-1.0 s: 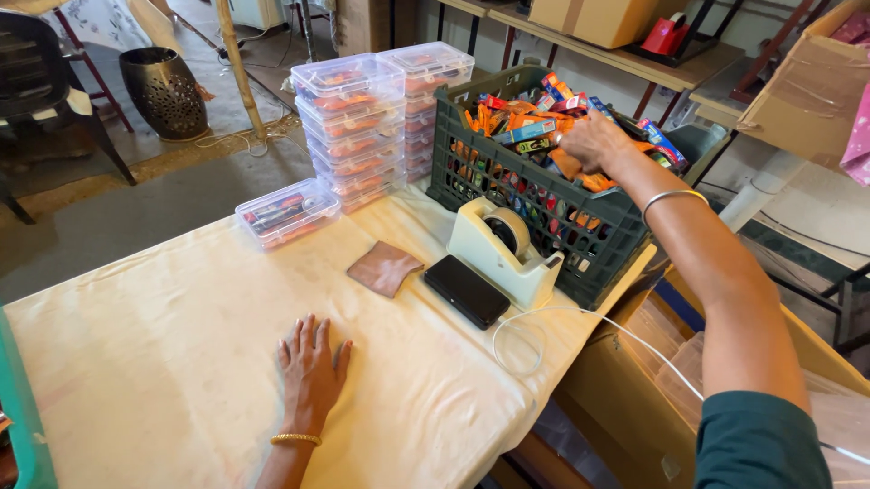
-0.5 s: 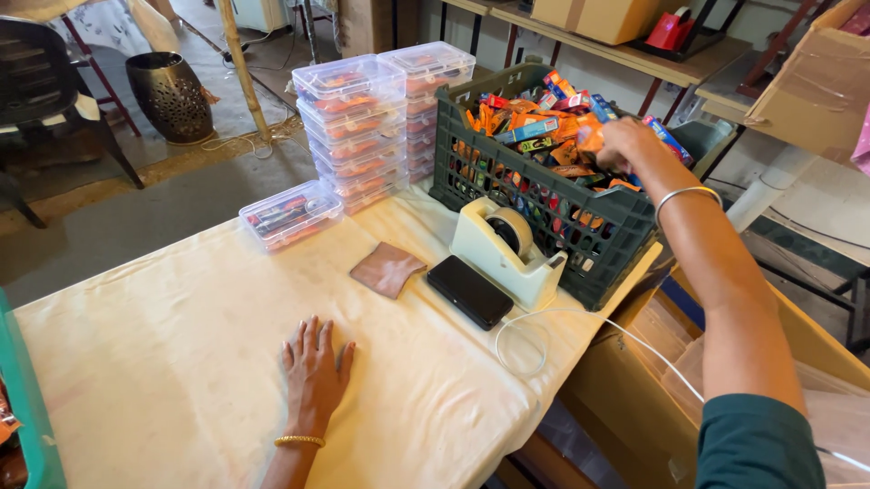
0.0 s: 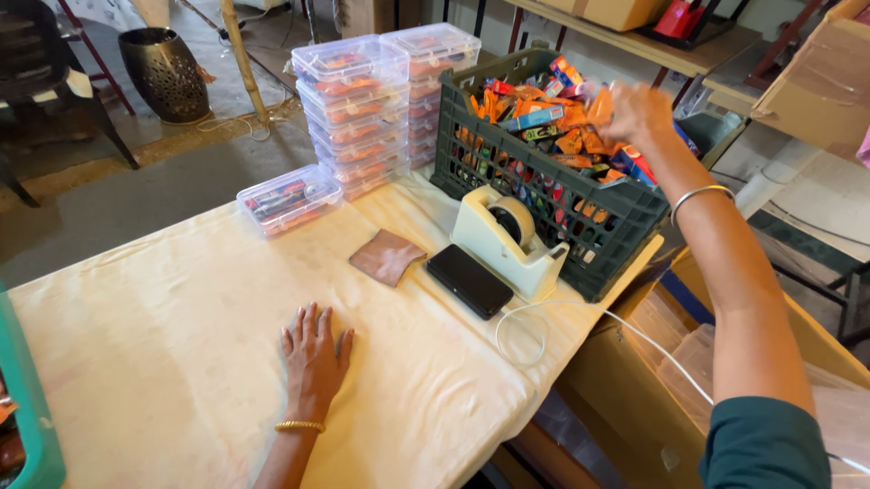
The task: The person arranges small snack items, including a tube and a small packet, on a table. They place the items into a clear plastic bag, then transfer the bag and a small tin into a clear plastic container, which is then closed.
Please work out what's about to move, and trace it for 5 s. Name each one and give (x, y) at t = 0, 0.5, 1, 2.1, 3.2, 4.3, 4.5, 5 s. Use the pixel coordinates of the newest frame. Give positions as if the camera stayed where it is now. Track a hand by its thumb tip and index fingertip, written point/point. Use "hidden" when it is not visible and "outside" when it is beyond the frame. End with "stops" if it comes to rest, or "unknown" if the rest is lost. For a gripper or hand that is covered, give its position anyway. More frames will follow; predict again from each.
bunch of small items (orange packet, red tube box, green bottle): (602, 111) (365, 242) (340, 304) stops
left hand: (350, 330)/(326, 309) (328, 314)/(291, 289) (334, 323)/(319, 295) stops
right hand: (603, 143)/(619, 118) (387, 245)/(389, 237) (396, 226)/(399, 215) (599, 184)/(590, 174) (592, 177)/(596, 170) (574, 183)/(551, 152) (554, 161)/(539, 146) (517, 167)/(509, 160)

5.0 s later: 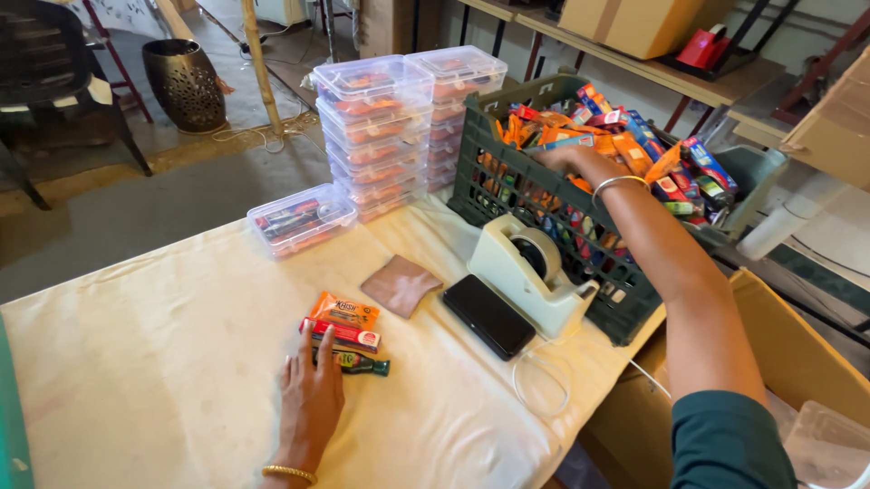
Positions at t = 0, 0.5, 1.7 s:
right hand: (532, 193)/(524, 185) (529, 190)/(527, 193) (544, 172)/(543, 168)

